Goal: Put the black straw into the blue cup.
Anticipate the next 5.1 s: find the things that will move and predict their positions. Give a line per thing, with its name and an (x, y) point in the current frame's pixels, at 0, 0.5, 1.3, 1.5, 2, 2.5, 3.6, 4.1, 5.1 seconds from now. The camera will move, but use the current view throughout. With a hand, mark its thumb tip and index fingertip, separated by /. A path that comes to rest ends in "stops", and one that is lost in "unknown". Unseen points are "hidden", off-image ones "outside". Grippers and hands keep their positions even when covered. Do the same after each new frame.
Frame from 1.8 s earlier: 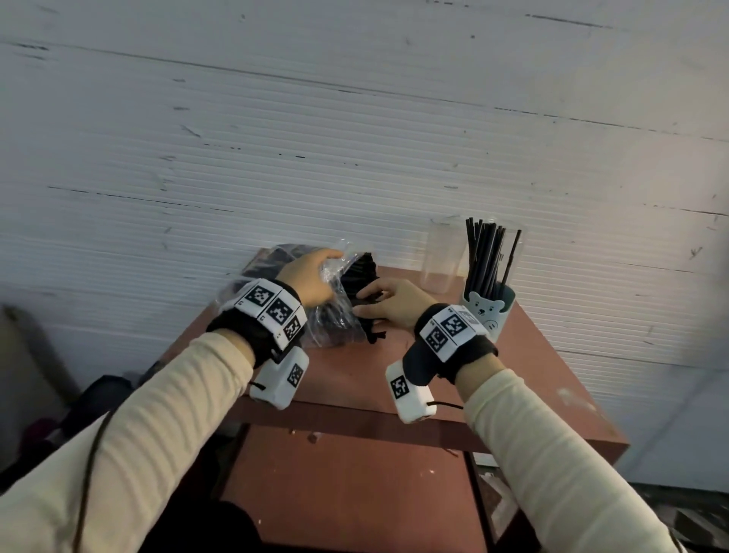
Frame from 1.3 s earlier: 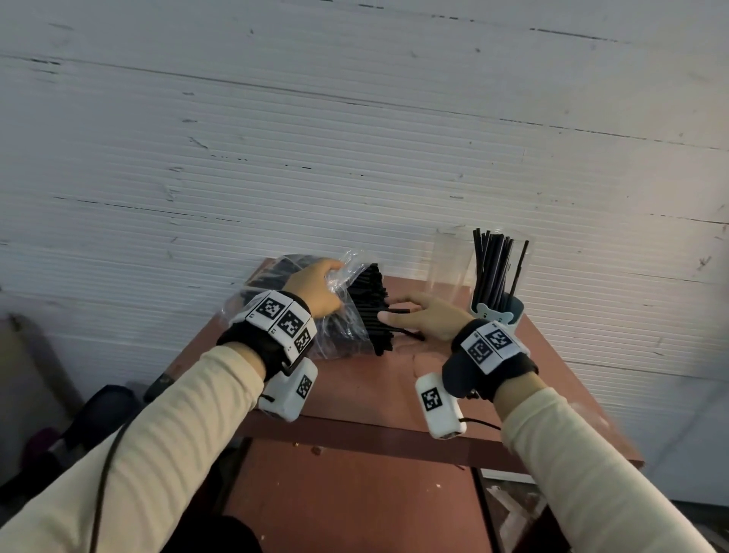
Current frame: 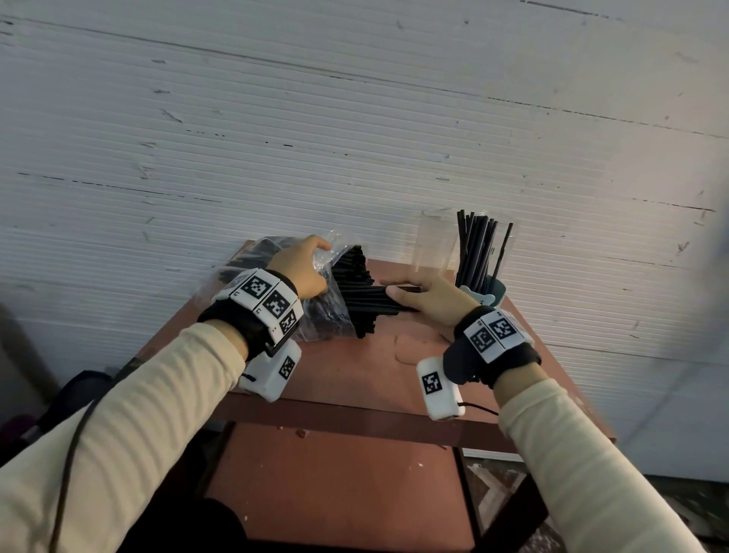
clear plastic bag of black straws: (313, 301) (316, 301) (289, 281) stops
bundle of black straws: (374, 299) (373, 298) (418, 286) (431, 274) (445, 272) (504, 229) (452, 263) (440, 292) (447, 295)
left hand: (321, 286)/(327, 247) (320, 285)/(328, 246) (421, 303)/(420, 277) (431, 281)/(434, 272) (451, 276)/(433, 279) (541, 240)/(535, 236) (481, 268)/(478, 270) (478, 309)/(468, 303) (475, 318)/(466, 332)
right hand: (385, 292)/(376, 284) (378, 295)/(371, 287) (443, 278)/(430, 266) (464, 269)/(451, 257) (476, 269)/(468, 257) (540, 175)/(549, 143) (462, 222)/(467, 190) (450, 244)/(444, 222) (458, 254)/(458, 227)

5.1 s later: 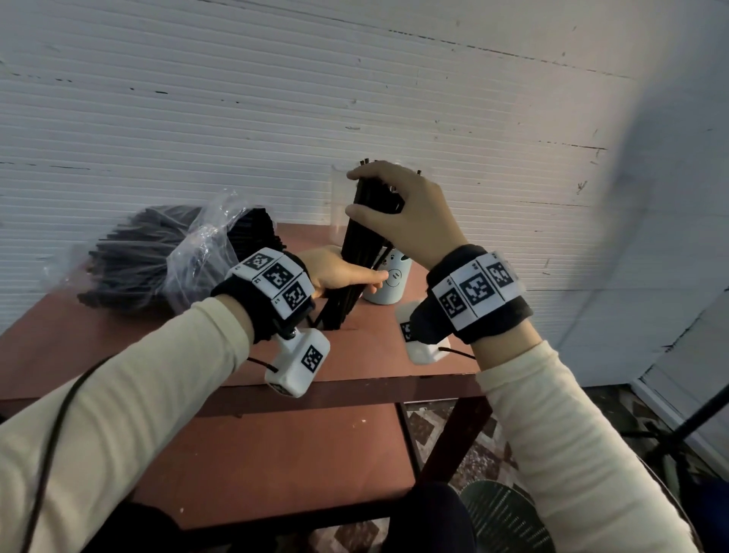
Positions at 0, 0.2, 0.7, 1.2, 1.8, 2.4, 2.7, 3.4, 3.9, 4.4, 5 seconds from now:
clear plastic bag of black straws: (177, 257) (177, 257) (177, 257) (177, 257) (177, 257) (177, 257) (177, 257) (177, 257) (177, 257) (204, 267) (223, 262)
bundle of black straws: (357, 253) (359, 241) (419, 219) (438, 179) (392, 204) (392, 203) (392, 203) (392, 203) hidden hidden hidden
single black straw: hidden hidden hidden hidden hidden hidden hidden hidden (306, 314) (299, 310) (350, 228)
left hand: (386, 274)/(379, 289) (397, 253)/(380, 277) (435, 263)/(410, 233) (421, 259)/(380, 230) (419, 251)/(386, 223) (408, 251)/(377, 220) (409, 250)/(376, 219) (419, 249)/(380, 224) (324, 195)/(329, 176) (232, 231)/(235, 209) (235, 229)/(228, 190)
right hand: (351, 206)/(351, 176) (373, 185)/(393, 132) (400, 199)/(413, 207) (426, 158)/(441, 170) (381, 188)/(401, 183) (392, 156)/(406, 112) (400, 147)/(411, 125) (408, 150)/(399, 142) (367, 190)/(363, 191) (298, 321)/(324, 316) (385, 227)/(385, 226)

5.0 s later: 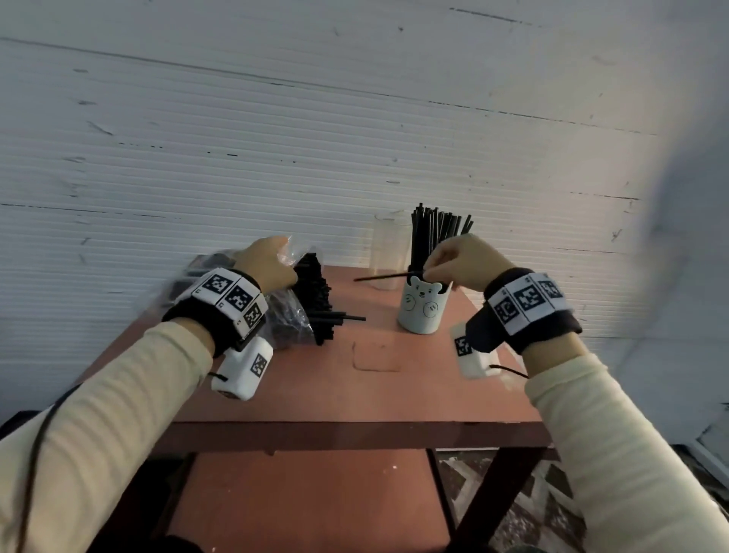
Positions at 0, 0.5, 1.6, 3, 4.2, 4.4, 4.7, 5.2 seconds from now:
clear plastic bag of black straws: (276, 302) (324, 285) (286, 299) (252, 299) (287, 292) stops
single black straw: (396, 276) (466, 197) hidden hidden hidden hidden hidden hidden
bundle of black straws: hidden hidden hidden (258, 277) (302, 273) (316, 269) (348, 231) (373, 299)
left hand: (290, 274)/(285, 239) (320, 247)/(345, 211) (260, 266)/(284, 253) (229, 263)/(248, 237) (307, 293)/(312, 251) (326, 279)/(320, 271) (372, 236)/(359, 247) (403, 311)/(400, 308)
right hand: (427, 275)/(427, 275) (498, 165)/(493, 154) (319, 294)/(323, 292) (243, 283)/(255, 289) (316, 274)/(307, 269) (328, 270)/(318, 265) (360, 203)/(367, 162) (379, 239)/(369, 231)

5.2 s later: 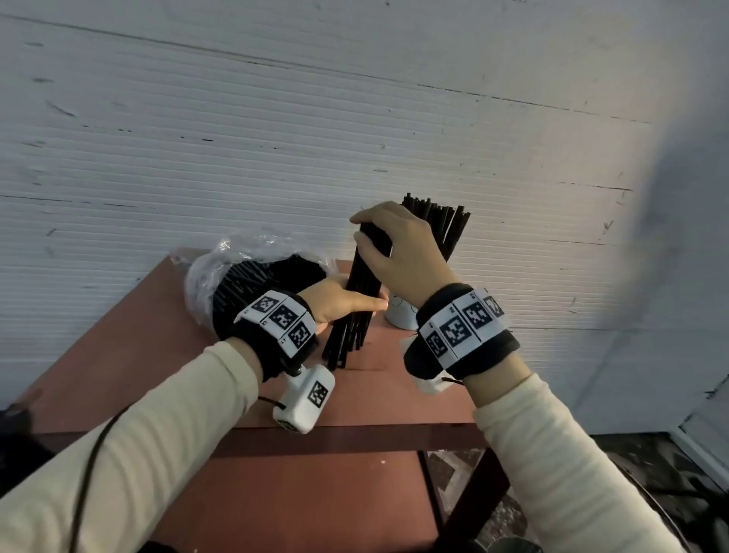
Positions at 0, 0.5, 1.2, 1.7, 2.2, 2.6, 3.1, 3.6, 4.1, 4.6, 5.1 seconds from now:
clear plastic bag of black straws: (251, 285) (251, 285) (251, 285) (251, 285) (251, 285) (251, 285) (251, 285) (226, 294) (212, 287) (203, 283) (230, 274)
bundle of black straws: (358, 294) (382, 287) (473, 203) (432, 229) (421, 240) (422, 241) hidden hidden hidden hidden hidden
bundle of black straws: hidden hidden hidden hidden hidden hidden hidden hidden (228, 274) (243, 265) (270, 263)
left hand: (389, 307)/(387, 304) (416, 296)/(390, 309) (442, 282)/(392, 231) (432, 287)/(414, 254) (434, 287)/(414, 253) (430, 287)/(389, 240) (264, 232)/(272, 217) (209, 276)/(230, 256) (199, 251)/(219, 227) (214, 246)/(223, 221) (268, 286)/(275, 235)
right hand: (362, 231)/(352, 222) (377, 246)/(395, 219) (478, 171)/(496, 191) (415, 218)/(431, 219) (424, 201)/(418, 193) (438, 187)/(430, 165) (291, 292)/(292, 272) (231, 277)/(224, 280) (232, 289)/(215, 276) (247, 277)/(233, 267) (286, 279)/(272, 268)

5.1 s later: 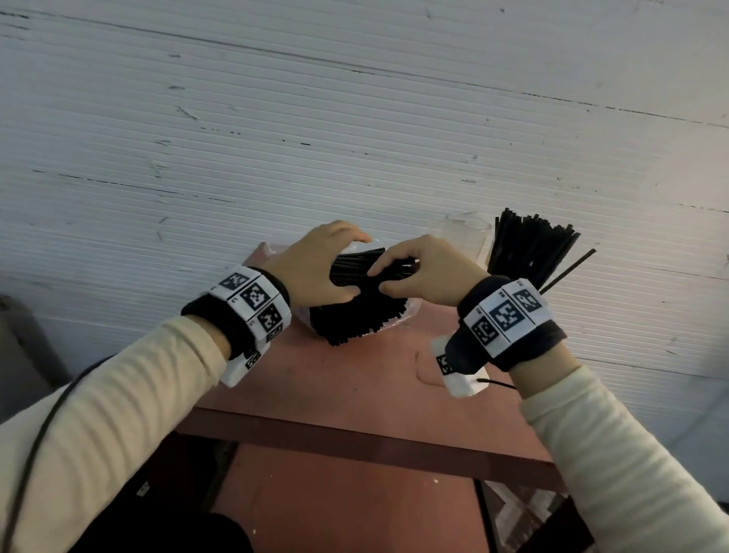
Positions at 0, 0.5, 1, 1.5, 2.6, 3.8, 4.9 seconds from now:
bundle of black straws: (364, 268) (402, 261) (460, 204) (434, 285) (385, 263) (448, 268) (454, 298)
pair of black straws: hidden hidden (481, 323) (481, 323) (422, 325) (497, 229) hidden
left hand: (360, 290)/(369, 241) (413, 269)/(400, 273) (507, 204)/(473, 227) (468, 283)/(459, 292) (419, 251)/(426, 260) (484, 262)/(483, 268) (483, 332)/(473, 319)
right hand: (381, 285)/(368, 274) (420, 281)/(403, 246) (495, 135)/(526, 53) (439, 226)/(430, 205) (438, 344)/(435, 328) (499, 156)/(470, 149) (457, 248)/(456, 225)

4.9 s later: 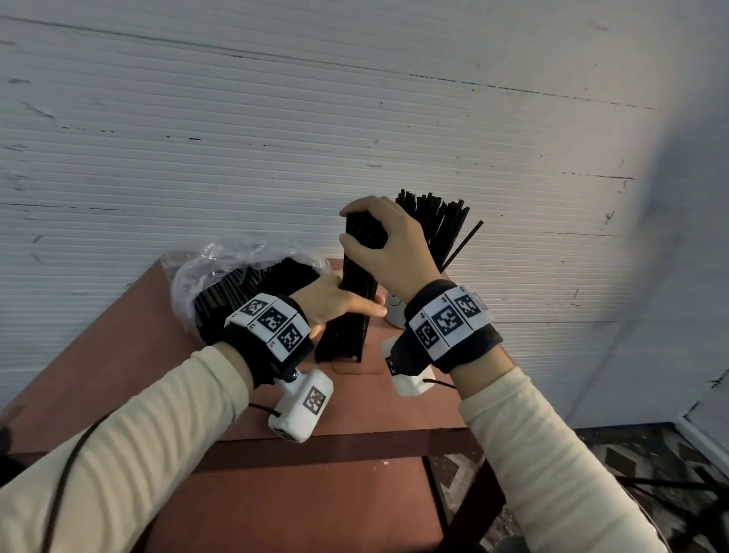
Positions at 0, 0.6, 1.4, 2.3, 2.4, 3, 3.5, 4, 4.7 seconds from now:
bundle of black straws: (355, 285) (378, 262) (481, 200) (411, 217) (404, 214) (400, 225) (397, 233) (393, 240) hidden
left hand: (388, 314)/(382, 303) (412, 289)/(396, 304) (434, 290)/(395, 231) (417, 302)/(397, 273) (406, 302)/(392, 268) (402, 299)/(388, 261) (402, 298)/(386, 261) (402, 295)/(384, 258) (267, 243)/(272, 225)
right hand: (347, 234)/(344, 211) (367, 238)/(409, 161) (466, 178)/(480, 188) (386, 215)/(405, 216) (382, 213)/(408, 199) (401, 191)/(405, 168) (399, 186)/(402, 195) (395, 187)/(390, 177) (320, 243)/(310, 245)

